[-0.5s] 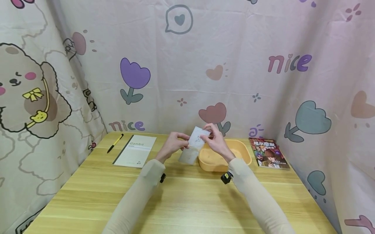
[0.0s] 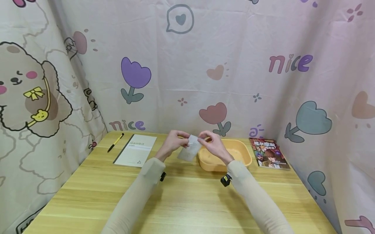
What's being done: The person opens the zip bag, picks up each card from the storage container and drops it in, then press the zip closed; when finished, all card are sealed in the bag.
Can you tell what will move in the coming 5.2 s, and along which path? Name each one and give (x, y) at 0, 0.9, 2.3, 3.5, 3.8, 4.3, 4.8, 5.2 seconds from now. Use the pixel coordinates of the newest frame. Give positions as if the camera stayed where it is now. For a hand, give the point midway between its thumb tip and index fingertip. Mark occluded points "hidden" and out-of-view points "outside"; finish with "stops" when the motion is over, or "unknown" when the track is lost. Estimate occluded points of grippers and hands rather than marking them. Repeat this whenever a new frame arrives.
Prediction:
clear plastic zip bag: (189, 150) (189, 149) (190, 152) (189, 155) (189, 156) (189, 158) (182, 159) (179, 158)
white card with a drawing: (192, 146) (189, 153) (190, 156) (189, 159) (189, 160) (189, 162) (182, 163) (180, 161)
left hand: (185, 140) (185, 140) (178, 139) (181, 145) (183, 146) (184, 147) (175, 147) (172, 144)
right hand: (195, 139) (194, 144) (196, 140) (190, 145) (187, 147) (185, 148) (182, 148) (180, 146)

